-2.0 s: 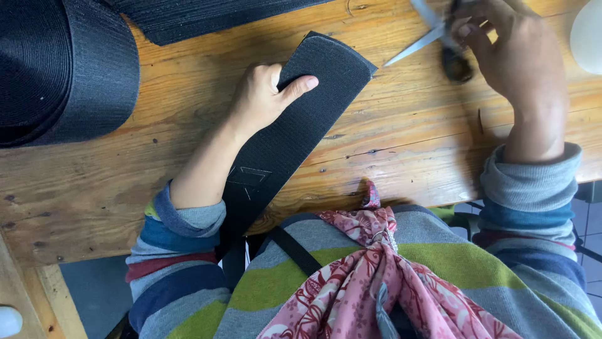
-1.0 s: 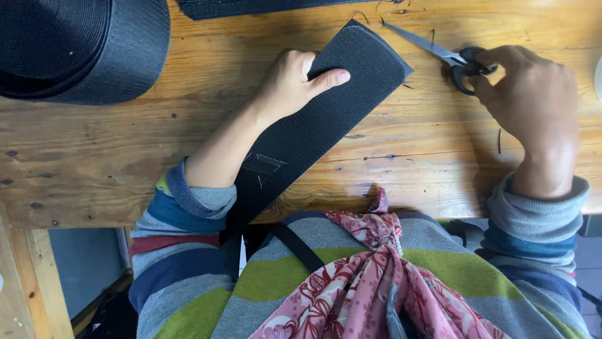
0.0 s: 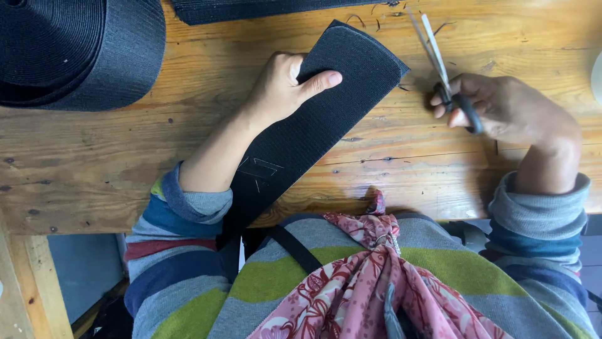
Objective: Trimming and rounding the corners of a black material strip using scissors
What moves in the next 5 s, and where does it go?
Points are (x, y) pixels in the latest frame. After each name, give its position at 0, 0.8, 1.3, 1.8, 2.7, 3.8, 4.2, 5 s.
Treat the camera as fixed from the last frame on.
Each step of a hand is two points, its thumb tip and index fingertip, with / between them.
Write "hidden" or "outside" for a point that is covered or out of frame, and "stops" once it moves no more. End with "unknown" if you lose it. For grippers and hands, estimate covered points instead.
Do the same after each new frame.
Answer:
black-handled scissors: (447, 90) (411, 111) (412, 104) (419, 100) (419, 93) stops
left hand: (338, 77)/(316, 86) (335, 80)/(320, 77) (336, 80)/(319, 83) (339, 81)/(318, 83) (341, 82)/(323, 79) (342, 83)/(318, 85) (343, 84)/(329, 82) (344, 82)/(327, 80)
right hand: (446, 120)/(435, 108) (402, 141)/(410, 122) (401, 144)/(417, 119) (417, 148)/(433, 112) (425, 142)/(439, 100) (426, 139)/(446, 105) (424, 132)/(445, 104) (421, 135)/(443, 105)

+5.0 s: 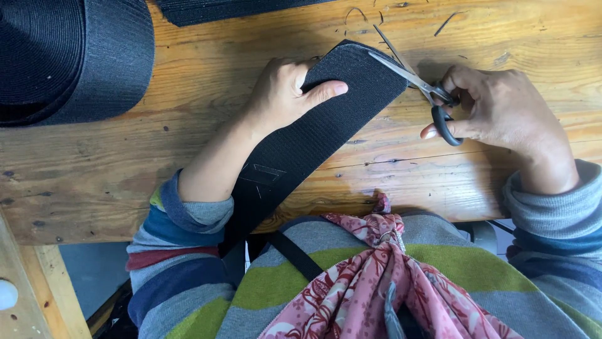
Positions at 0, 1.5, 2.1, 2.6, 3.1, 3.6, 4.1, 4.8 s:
left hand: (342, 87)/(324, 83) (345, 89)/(325, 84) (337, 80)/(311, 92) (338, 84)/(306, 90) (339, 83)/(302, 91) stops

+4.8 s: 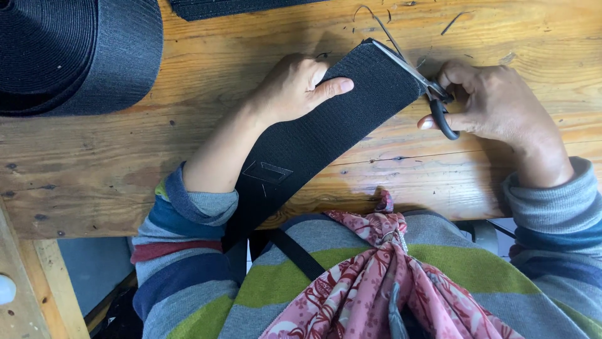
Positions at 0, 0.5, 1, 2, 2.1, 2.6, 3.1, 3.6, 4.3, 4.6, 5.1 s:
black-handled scissors: (428, 85) (428, 85) (426, 83) (424, 80) (424, 80) (422, 77) (424, 77) (422, 73) (420, 74) stops
right hand: (424, 128)/(447, 101) (426, 127)/(444, 101) (423, 125)/(446, 98) (421, 122)/(446, 95) (422, 122)/(446, 95) (420, 119)/(442, 88) (421, 116)/(446, 90) (421, 115)/(444, 88) (419, 118)/(441, 94) (417, 118)/(441, 94) (413, 115)/(439, 88)

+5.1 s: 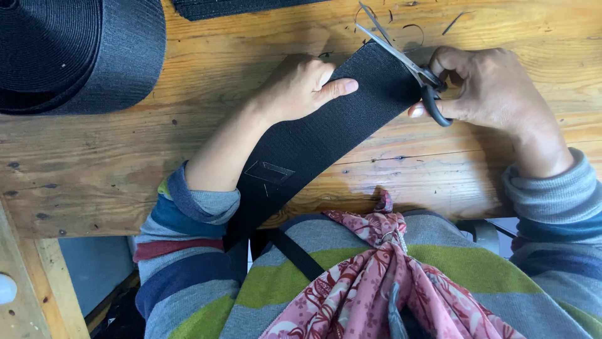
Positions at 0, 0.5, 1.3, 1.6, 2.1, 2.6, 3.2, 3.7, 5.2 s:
black-handled scissors: (417, 71) (417, 71) (416, 70) (414, 69) (415, 69) (413, 66) (417, 70) (431, 68) (444, 108)
right hand: (414, 115)/(440, 87) (414, 114)/(442, 89) (412, 112)/(442, 89) (411, 112)/(436, 87) (411, 110)/(439, 88) (409, 111)/(434, 86) (411, 110)/(443, 92) (425, 108)/(449, 88) (458, 142)/(459, 134)

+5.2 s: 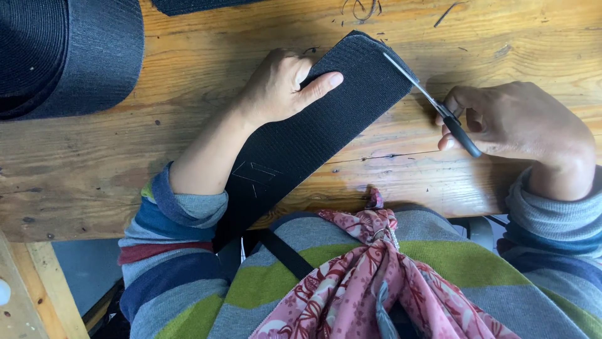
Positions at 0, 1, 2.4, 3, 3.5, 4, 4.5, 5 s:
black-handled scissors: (435, 105) (440, 105) (439, 102) (441, 101) (433, 93) (437, 89) (436, 102) (431, 102)
right hand: (448, 139)/(450, 130) (446, 137)/(450, 127) (441, 139)/(449, 119) (443, 139)/(449, 121) (439, 124)/(440, 123) (437, 130)/(442, 116) (443, 143)/(439, 133) (437, 147)/(435, 139)

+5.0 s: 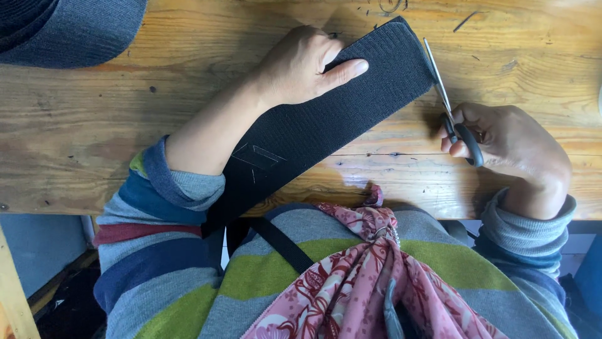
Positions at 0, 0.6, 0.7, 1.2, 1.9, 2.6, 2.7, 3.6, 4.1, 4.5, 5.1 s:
left hand: (365, 66)/(321, 72) (366, 66)/(322, 71) (366, 65)/(320, 72) (365, 63)/(323, 74) (366, 65)/(324, 69) (365, 62)/(320, 70) (366, 62)/(324, 72) (363, 64)/(316, 64) (365, 64)/(316, 65) (364, 64)/(316, 60) (365, 66)/(320, 65)
right hand: (447, 151)/(444, 142) (450, 141)/(448, 137) (442, 140)/(450, 136) (446, 135)/(453, 133) (449, 137)/(448, 132) (444, 140)/(459, 130) (445, 142)/(457, 130) (440, 140)/(453, 128) (441, 137)/(446, 128) (438, 138)/(450, 124) (438, 137)/(445, 126)

